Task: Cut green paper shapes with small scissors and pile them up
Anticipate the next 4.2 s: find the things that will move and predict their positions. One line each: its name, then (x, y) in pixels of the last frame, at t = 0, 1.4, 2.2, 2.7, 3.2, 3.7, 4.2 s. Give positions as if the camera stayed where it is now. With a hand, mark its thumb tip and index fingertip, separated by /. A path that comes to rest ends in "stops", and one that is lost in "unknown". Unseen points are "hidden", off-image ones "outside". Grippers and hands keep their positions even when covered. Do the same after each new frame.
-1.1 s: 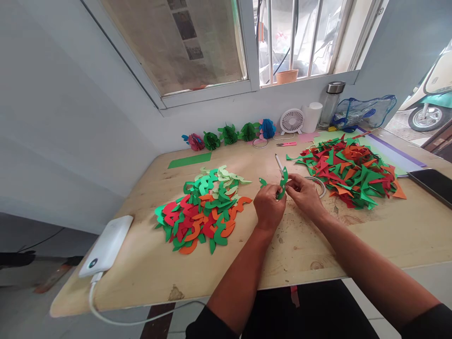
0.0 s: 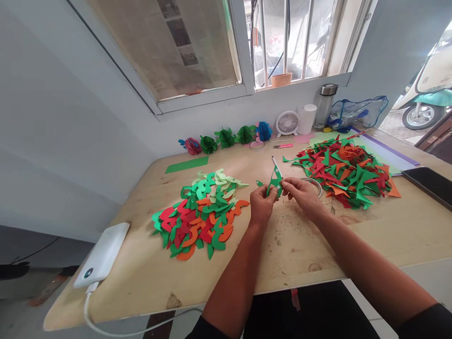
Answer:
dark green paper cutout: (275, 183) (282, 181) (285, 191) (276, 183) (270, 188) (269, 183) (263, 186)
left hand: (279, 187)/(277, 194) (286, 191)/(279, 190) (290, 193)/(285, 200) (273, 191)/(274, 197) (267, 195)/(264, 191) (264, 191)/(266, 194) (260, 192)/(258, 188)
right hand: (281, 184)/(279, 188) (289, 176)/(286, 188) (284, 182)/(283, 188) (281, 183)/(280, 182) stops

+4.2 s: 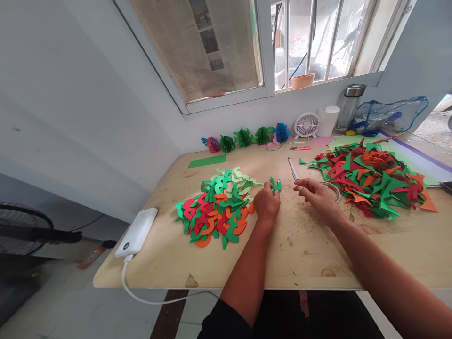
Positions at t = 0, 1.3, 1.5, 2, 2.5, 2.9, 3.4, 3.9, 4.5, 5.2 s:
pale green paper cutout: (254, 181) hidden hidden (253, 172) (239, 169) (252, 172) (282, 186) (284, 186) (293, 187) (290, 190)
left hand: (274, 192)/(272, 188) (258, 186)/(261, 185) (253, 187)/(256, 186) (251, 175)/(254, 175) (239, 169)/(239, 170) (251, 174)/(249, 175) (279, 189)/(279, 186) (286, 191)/(287, 189) (292, 197)/(296, 193) (295, 196)/(287, 200)
right hand: (297, 188)/(294, 186) (302, 184)/(299, 183) (302, 184)/(299, 183) (303, 184)/(299, 184) (302, 184)/(298, 183) (301, 183)/(297, 184) (291, 191)/(290, 196) (292, 192)/(293, 201) (292, 194)/(293, 205) (296, 185)/(297, 192)

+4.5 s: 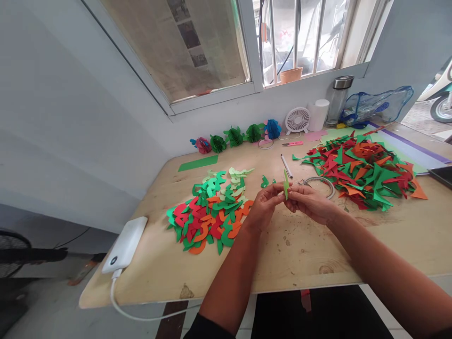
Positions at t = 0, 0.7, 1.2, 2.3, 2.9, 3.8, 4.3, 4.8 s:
pale green paper cutout: (286, 186) (283, 189) (283, 195) (284, 196) (287, 197) (292, 222) stops
thin white tape roll: (319, 187) (319, 187) hidden (315, 188) (313, 187) (292, 182) (288, 198) (271, 185)
left hand: (286, 195)/(290, 191) (289, 194)/(282, 199) (289, 191)/(283, 197) (291, 194)/(285, 199) (292, 198)/(286, 201) (278, 191)/(277, 182) (281, 191)/(284, 181) (262, 182)/(264, 181)
right hand: (286, 192)/(288, 203) (290, 182)/(291, 189) (301, 177)/(301, 184) (315, 180)/(314, 181) (307, 192)/(308, 195) (303, 179)/(303, 184) (296, 195)/(295, 196) (296, 188)/(298, 192)

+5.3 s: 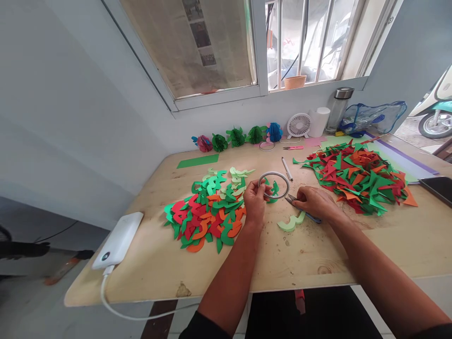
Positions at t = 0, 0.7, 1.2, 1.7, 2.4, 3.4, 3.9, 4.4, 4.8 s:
small blue-handled scissors: (304, 209) (304, 206) (304, 196) (302, 193) (301, 185) (299, 187) (299, 187) (306, 181) (313, 183)
right hand: (295, 202)/(301, 202) (296, 196)/(301, 200) (299, 187)/(302, 191) (299, 186)/(302, 188) (300, 182)/(303, 181) (296, 185)/(302, 186) (296, 184)/(302, 186) (307, 174)/(310, 177) (310, 174)/(315, 177)

